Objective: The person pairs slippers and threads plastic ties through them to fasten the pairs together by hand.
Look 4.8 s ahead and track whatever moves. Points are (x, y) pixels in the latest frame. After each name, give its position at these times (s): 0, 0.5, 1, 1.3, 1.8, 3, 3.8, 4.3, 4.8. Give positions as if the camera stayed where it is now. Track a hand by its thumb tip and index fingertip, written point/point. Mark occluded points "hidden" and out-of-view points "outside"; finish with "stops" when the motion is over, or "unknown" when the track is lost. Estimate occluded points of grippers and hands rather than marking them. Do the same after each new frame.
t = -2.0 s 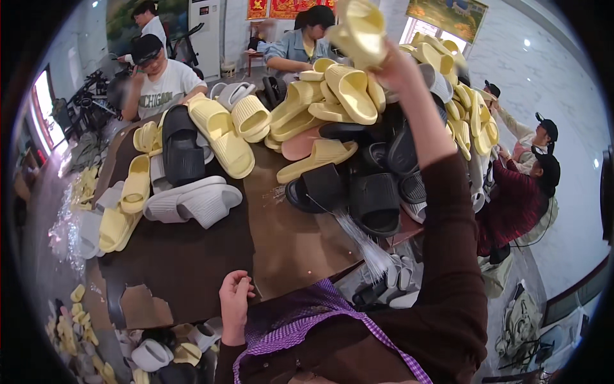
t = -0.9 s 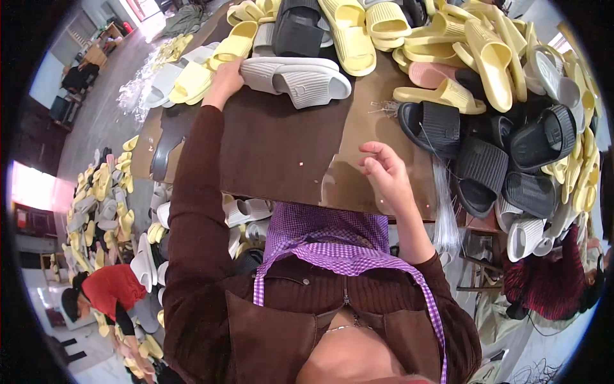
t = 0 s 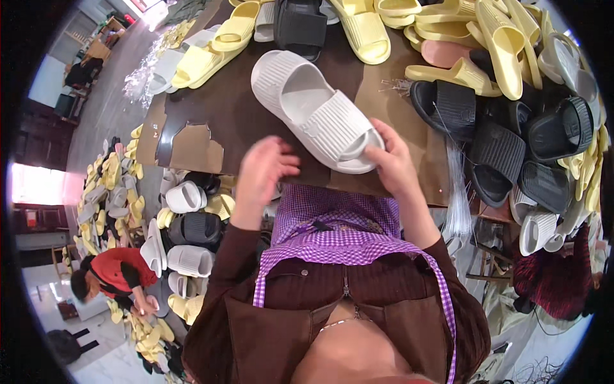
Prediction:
light grey slipper: (324, 123) (339, 138) (339, 137) (374, 142) (359, 142) stops
light grey slipper: (293, 91) (294, 118) (288, 117) (230, 114) (284, 118) stops
thin clear plastic tie: hidden hidden hidden hidden hidden hidden (433, 203) (355, 178) (305, 195)
left hand: (274, 145)/(280, 140) (252, 114)/(259, 120) (247, 117)/(254, 123) (172, 121)/(180, 122) (250, 54)/(244, 47) (425, 198)/(438, 186) (411, 212)/(411, 206) (348, 150)/(351, 148) (273, 148)/(278, 150)
right hand: (364, 147)/(367, 121) (383, 150)/(382, 125) (387, 141)/(383, 126) (430, 133)/(428, 121) (348, 69)/(352, 56) (448, 218)/(451, 214) (443, 193)/(447, 184) (446, 187)/(451, 174) (387, 175)/(389, 160)

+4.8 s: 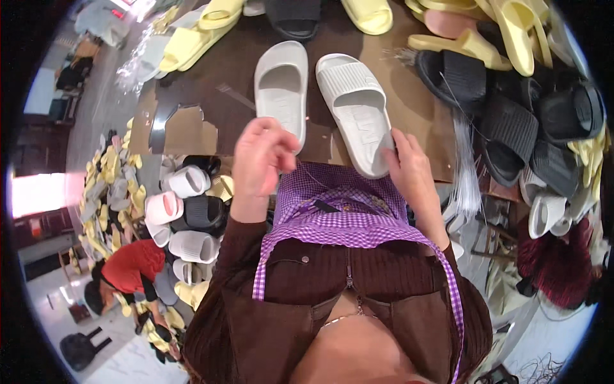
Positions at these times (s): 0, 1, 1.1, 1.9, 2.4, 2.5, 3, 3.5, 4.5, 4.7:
light grey slipper: (357, 113) (344, 110) stops
thin clear plastic tie: (305, 173) (332, 167) (332, 144) (346, 79) (337, 89) (337, 88) (330, 43) (284, 53) (280, 41) (287, 25)
left hand: (268, 124)/(273, 125) (310, 181)/(309, 178) (314, 163)/(313, 160) (329, 117)/(325, 118) (338, 132)/(336, 130) (332, 127)/(330, 125) (307, 98)/(302, 98) (299, 92)/(296, 91) (297, 84)/(298, 79) (288, 76)/(290, 68)
right hand: (392, 148)/(395, 133) (363, 138)/(360, 135) (358, 124)/(354, 120) (367, 57)/(365, 50) (334, 60)/(340, 53) (337, 58)/(340, 52) (326, 32)/(332, 34) (276, 45)/(281, 48) (280, 45)/(282, 49) (290, 37)/(293, 39)

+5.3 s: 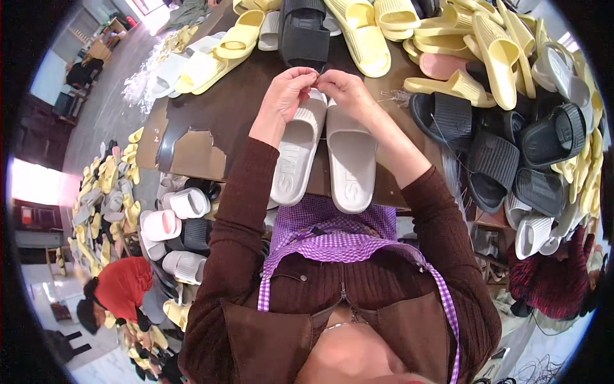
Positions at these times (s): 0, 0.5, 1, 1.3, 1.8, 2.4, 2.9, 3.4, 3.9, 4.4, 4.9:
light grey slipper: (351, 154) (351, 154) (351, 154) (351, 154) (347, 140) (420, 58) (534, 6) hidden hidden hidden hidden
light grey slipper: (297, 149) (297, 149) (297, 149) (297, 149) (298, 138) (404, 39) (536, 23) hidden hidden hidden hidden
yellow slipper: (396, 13) (396, 13) (396, 13) (396, 13) (396, 13) (396, 13) (396, 13) (396, 13) (393, 9) (354, 95) (336, 153)
yellow slipper: (397, 33) (397, 33) (397, 33) (397, 33) (397, 33) (397, 33) (397, 33) (397, 33) (387, 26) (301, 34) (267, 113)
left hand: (312, 74)/(314, 72) (324, 80)/(325, 78) (325, 86)/(326, 85) (283, 99)/(277, 94) (291, 172)/(283, 147) (319, 144)/(322, 130) (312, 157)/(315, 147) (293, 163)/(294, 152) (293, 160)/(296, 151) (263, 79)/(276, 66) (228, 101)/(232, 96)
right hand: (320, 86)/(320, 85) (330, 82)/(330, 84) (330, 86)/(332, 86) (374, 111)/(378, 105) (359, 176)/(360, 160) (434, 76)/(427, 68) (550, 36)/(553, 34) (414, 6)/(424, 19) (403, 25)/(401, 23) (396, 132)/(389, 117) (381, 171)/(376, 157)

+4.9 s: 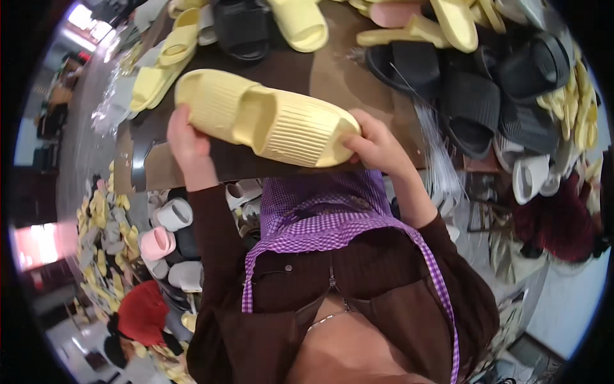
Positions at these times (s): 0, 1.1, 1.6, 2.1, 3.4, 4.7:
yellow slipper: (223, 106) (240, 121) stops
thin clear plastic tie: hidden hidden (425, 162) (401, 157) (338, 170) (175, 157)
left hand: (181, 105)/(184, 100) (247, 125)/(247, 114) (314, 144)/(316, 133) (395, 159)/(392, 151) (307, 180)/(302, 193) (179, 152)/(190, 141)
right hand: (347, 136)/(340, 122) (419, 160)/(425, 156) (424, 171)/(430, 170) (401, 168)/(402, 172) (378, 145)/(376, 135) (419, 121)/(419, 119)

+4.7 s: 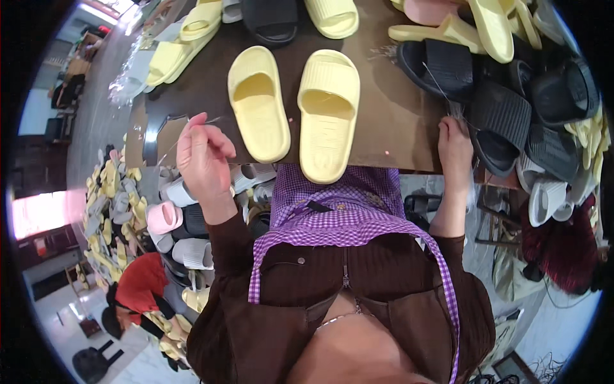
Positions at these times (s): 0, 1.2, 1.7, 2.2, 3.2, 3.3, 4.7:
thin clear plastic tie: (187, 136) (317, 158) (293, 148) (295, 169) (309, 184) (309, 184) (336, 86)
left hand: (192, 131)/(204, 120) (291, 176)/(285, 179) (287, 166)/(280, 173) (292, 181)/(289, 181) (294, 191)/(287, 186) (294, 190)/(287, 186) (305, 117)/(296, 121)
right hand: (445, 123)/(445, 121) (355, 142)/(354, 137) (313, 158)/(297, 142) (303, 160)/(298, 150) (329, 179)/(329, 173) (330, 179)/(329, 173) (368, 67)/(375, 69)

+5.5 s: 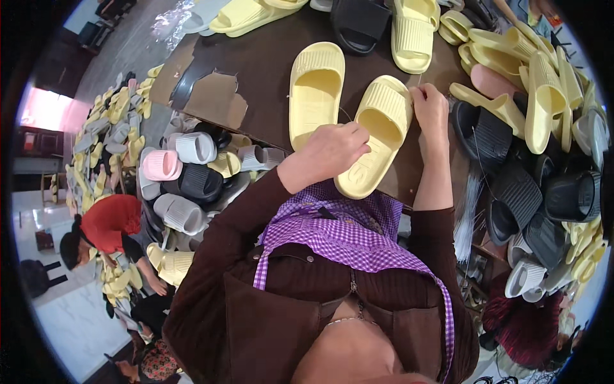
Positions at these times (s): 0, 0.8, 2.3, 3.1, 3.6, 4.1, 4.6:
yellow slipper: (316, 94) (316, 94) (325, 116) (326, 129) stops
thin clear plastic tie: (393, 108) (379, 101) (357, 74) (389, 59) (386, 61) stops
left hand: (367, 151)/(360, 145) (341, 111)/(336, 106) (349, 108)/(343, 110) (382, 63)/(384, 65) stops
right hand: (415, 87)/(419, 89) (411, 88)/(415, 88) (364, 59)/(362, 57) (393, 69)/(393, 63) (392, 69)/(392, 64) stops

